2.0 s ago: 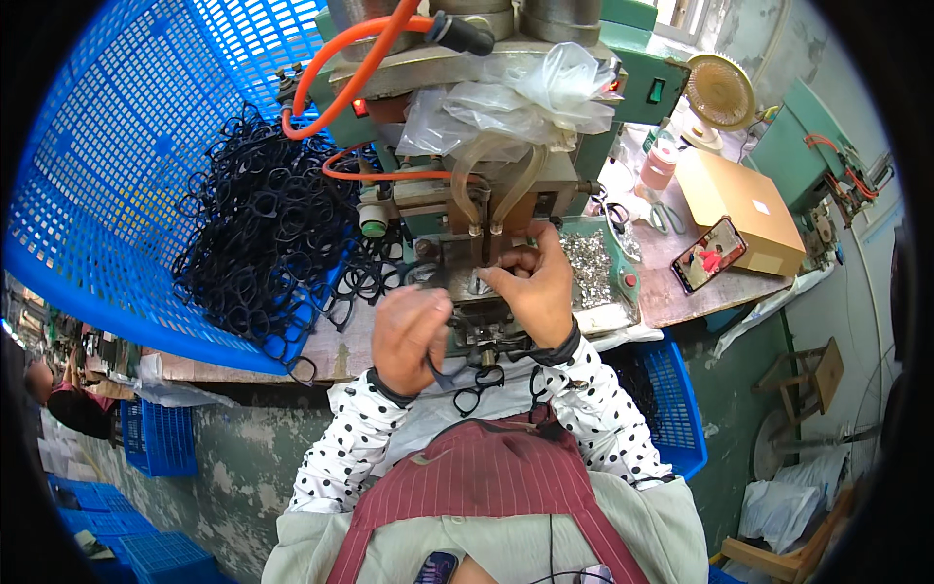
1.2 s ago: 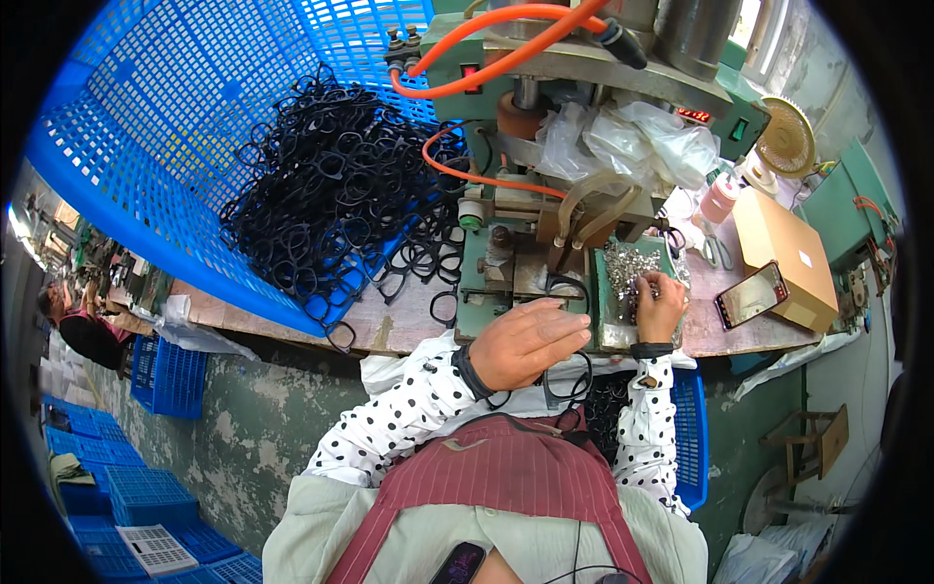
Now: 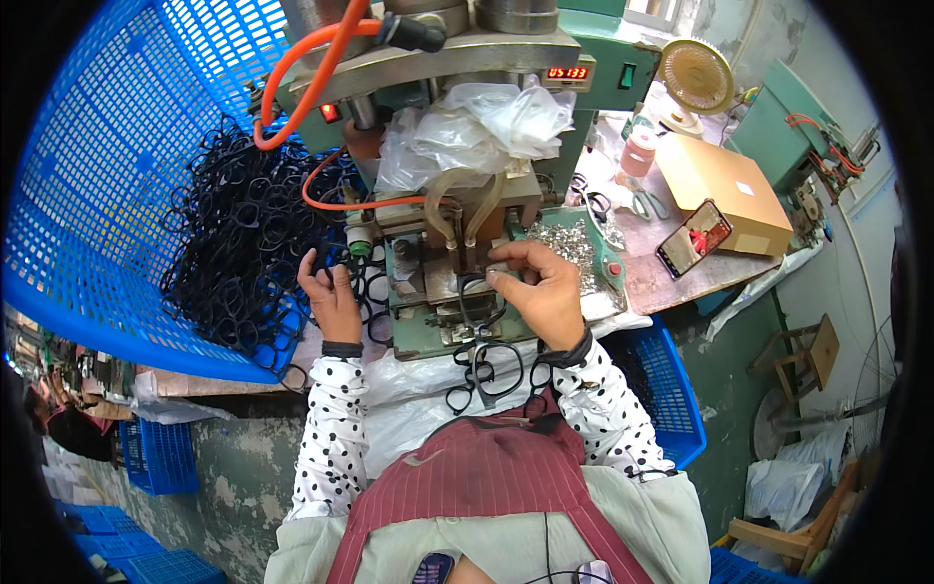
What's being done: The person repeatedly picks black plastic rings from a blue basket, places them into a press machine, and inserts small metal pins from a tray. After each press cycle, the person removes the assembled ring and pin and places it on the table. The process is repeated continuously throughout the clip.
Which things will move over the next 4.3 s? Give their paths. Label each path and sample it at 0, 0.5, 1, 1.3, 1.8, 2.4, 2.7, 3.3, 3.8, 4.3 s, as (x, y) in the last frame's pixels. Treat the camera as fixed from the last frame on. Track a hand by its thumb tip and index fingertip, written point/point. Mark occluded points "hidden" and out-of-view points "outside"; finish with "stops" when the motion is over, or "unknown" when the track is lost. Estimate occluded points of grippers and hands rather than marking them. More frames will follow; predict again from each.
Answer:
black plastic eyeglass frame: (330, 272) (427, 348) (486, 335) (491, 337) (488, 336) (488, 336) (488, 336) hidden hidden hidden
black plastic eyeglass frame: hidden hidden hidden hidden hidden (304, 285) (344, 285) (498, 333) (481, 338) (456, 334)
left hand: (336, 266)/(317, 254) (435, 326)/(439, 306) (493, 351)/(507, 323) (493, 352)/(509, 327) (303, 309)/(308, 293) (300, 274)/(297, 273) (334, 286)/(326, 275) (485, 348)/(511, 327) (481, 354)/(503, 329) (359, 262)/(337, 252)
right hand: (496, 275)/(498, 254) (467, 266)/(491, 225) (564, 260)/(570, 248) (573, 251)/(578, 249) (581, 248)/(584, 242) (513, 267)/(517, 251) (484, 269)/(501, 245) (563, 243)/(576, 228) (565, 255)/(570, 252) (572, 250)/(573, 243)

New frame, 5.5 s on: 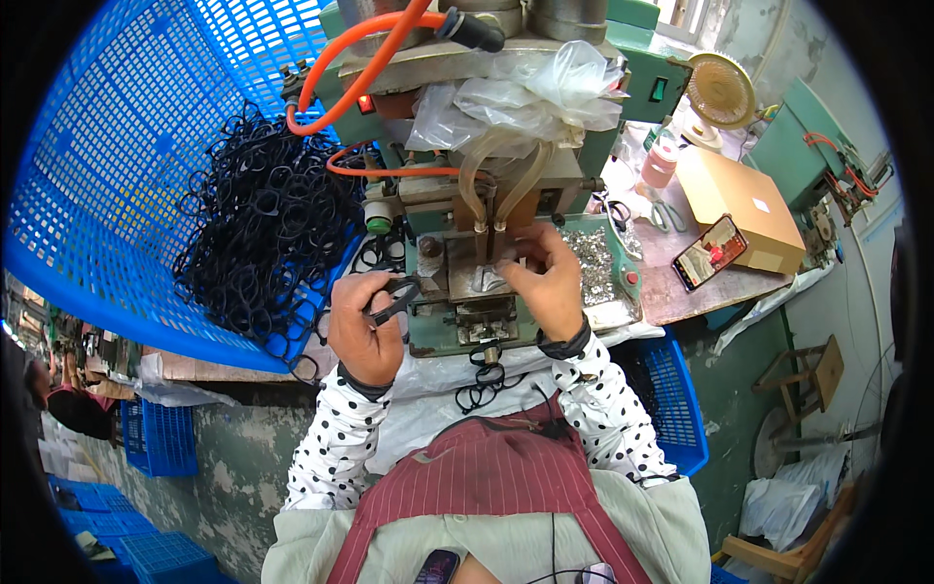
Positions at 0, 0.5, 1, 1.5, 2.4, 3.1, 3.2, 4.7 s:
black plastic eyeglass frame: (391, 301) (347, 226) (350, 224) (385, 226) (398, 224) (515, 337) (517, 336) (508, 338)
left hand: (382, 292)/(380, 275) (355, 235)/(367, 223) (359, 234)/(368, 223) (379, 233)/(383, 229) (390, 234)/(396, 225) (504, 347)/(533, 328) (505, 347)/(533, 328) (342, 281)/(342, 269)
right hand: (507, 262)/(512, 237) (577, 268)/(583, 268) (584, 264)/(587, 262) (555, 254)/(559, 248) (496, 260)/(526, 235) (599, 281)/(614, 273) (598, 280)/(611, 273) (518, 281)/(520, 264)

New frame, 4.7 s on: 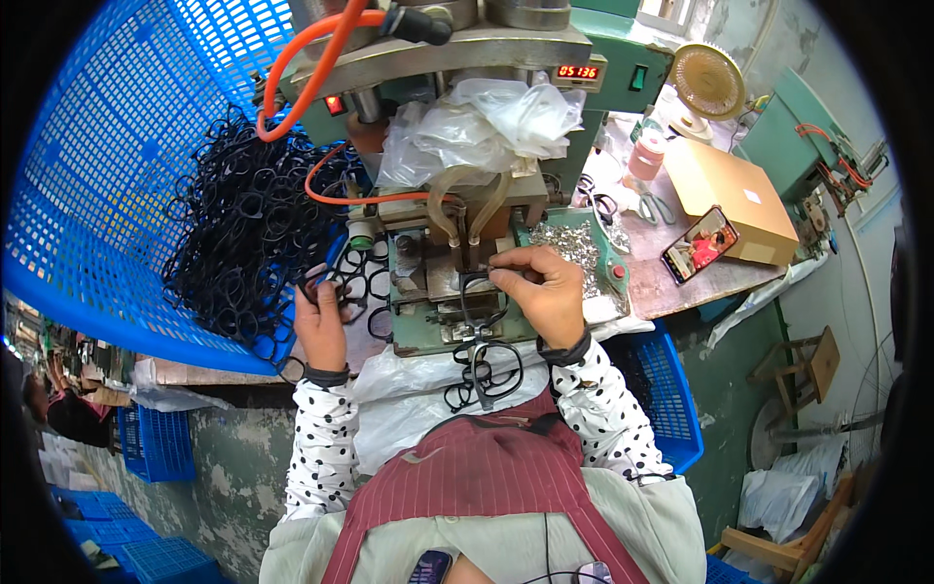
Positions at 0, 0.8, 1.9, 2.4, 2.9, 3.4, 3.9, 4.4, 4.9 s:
black plastic eyeglass frame: (318, 283) (347, 229) (487, 336) (489, 338) (489, 338) (489, 338) hidden hidden hidden
black plastic eyeglass frame: hidden hidden hidden hidden hidden (329, 284) (353, 288) (489, 336) (490, 333)
left hand: (323, 282)/(324, 271) (358, 236)/(364, 220) (484, 348)/(511, 328) (437, 336)/(447, 320) (322, 312)/(321, 309) (337, 273)/(332, 274) (360, 288)/(354, 272) (490, 348)/(512, 325) (422, 346)/(424, 323)
right hand: (498, 278)/(500, 260) (471, 268)/(492, 235) (592, 268)/(603, 259) (587, 256)/(589, 253) (574, 259)/(575, 256) (519, 265)/(517, 248) (470, 266)/(496, 227) (572, 259)/(583, 243) (583, 250)/(586, 246)

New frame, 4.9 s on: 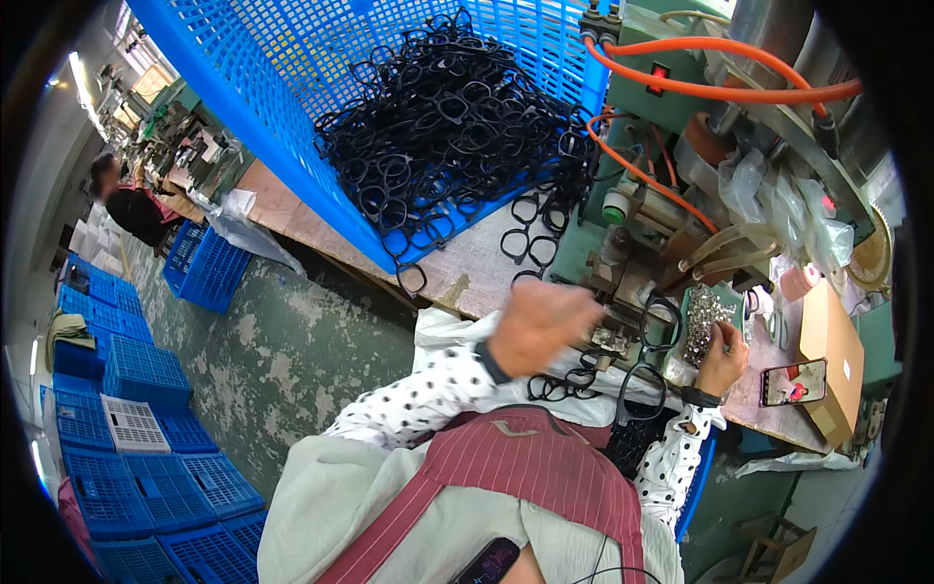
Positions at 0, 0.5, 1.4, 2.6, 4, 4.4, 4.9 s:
black plastic eyeglass frame: (404, 263) (423, 258) (580, 308) (627, 361) hidden hidden hidden
left hand: (570, 331)/(591, 313) (410, 271)/(419, 258) (593, 312)/(626, 302) (560, 243)/(565, 231) (631, 388)/(665, 378) (623, 378)/(665, 372) (598, 363)/(621, 340)
right hand: (717, 329)/(721, 326) (721, 333)/(723, 326) (657, 294)/(687, 275) (720, 330)/(722, 329) (659, 286)/(693, 266) (713, 331)/(727, 324) (716, 329)/(719, 330)

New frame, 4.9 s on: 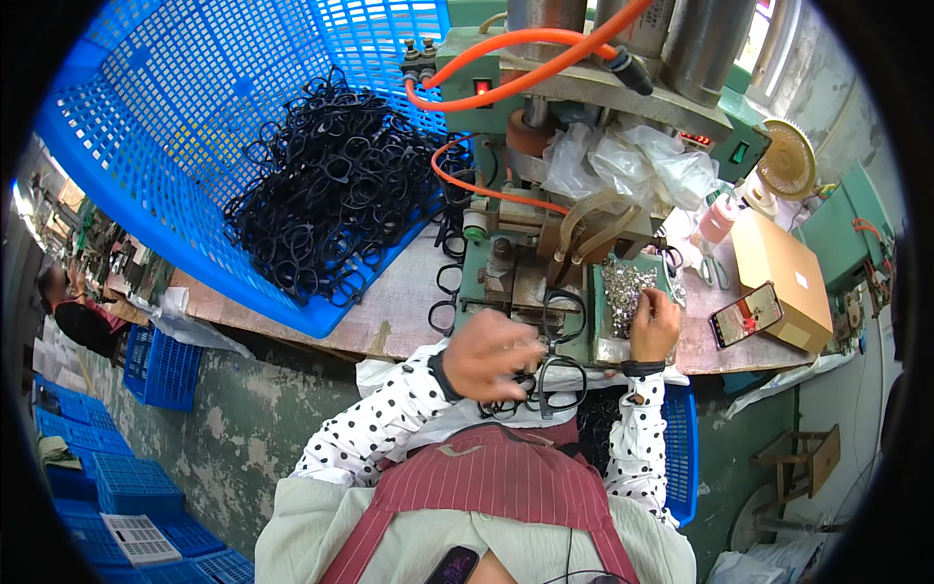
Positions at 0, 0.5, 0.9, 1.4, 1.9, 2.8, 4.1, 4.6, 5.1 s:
black plastic eyeglass frame: (447, 298) (439, 293) (464, 290) (537, 346) (563, 350) hidden (512, 343) hidden hidden
black plastic eyeglass frame: hidden hidden hidden hidden hidden hidden hidden (408, 264) (446, 206)
left hand: (519, 368)/(533, 341) (441, 299)/(434, 289) (470, 298)/(480, 276) (557, 361)/(579, 342) (552, 370)/(590, 355) (449, 182)/(468, 161) (387, 274)/(394, 278) (408, 265)/(405, 260) (461, 224)/(468, 208)
right hand: (643, 295)/(645, 295) (648, 294)/(649, 289) (623, 289)/(624, 278) (564, 292)/(587, 265) (641, 290)/(657, 276) (656, 312)/(658, 306) (629, 300)/(629, 297) (609, 294)/(611, 283) (549, 287)/(584, 254)

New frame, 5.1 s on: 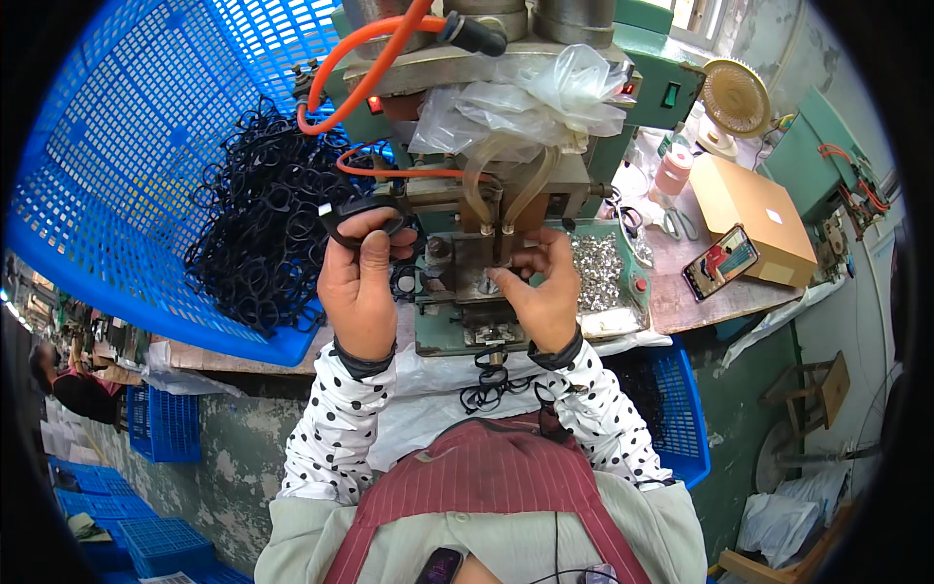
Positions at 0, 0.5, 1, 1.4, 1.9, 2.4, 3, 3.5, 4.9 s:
black plastic eyeglass frame: (365, 219) (488, 374) (521, 339) (521, 340) (521, 340) (521, 340) hidden hidden hidden
black plastic eyeglass frame: hidden hidden hidden hidden (392, 291) (487, 318) (513, 359) (521, 337) (520, 337)
black plastic eyeglass frame: hidden hidden hidden hidden hidden (358, 284) (358, 284) (358, 284) (363, 264)
left hand: (379, 235)/(385, 217) (487, 353)/(508, 331) (511, 352)/(537, 333) (482, 352)/(489, 324) (390, 299)/(388, 287) (501, 335)/(517, 314) (507, 372)/(535, 352) (513, 359)/(543, 337) (368, 272)/(364, 267)
right hand: (495, 276)/(526, 235) (503, 265)/(535, 230) (605, 285)/(620, 279) (614, 265)/(615, 265) (609, 266)/(612, 264) (540, 271)/(541, 253) (503, 269)/(534, 230) (593, 274)/(601, 264) (544, 275)/(541, 262)

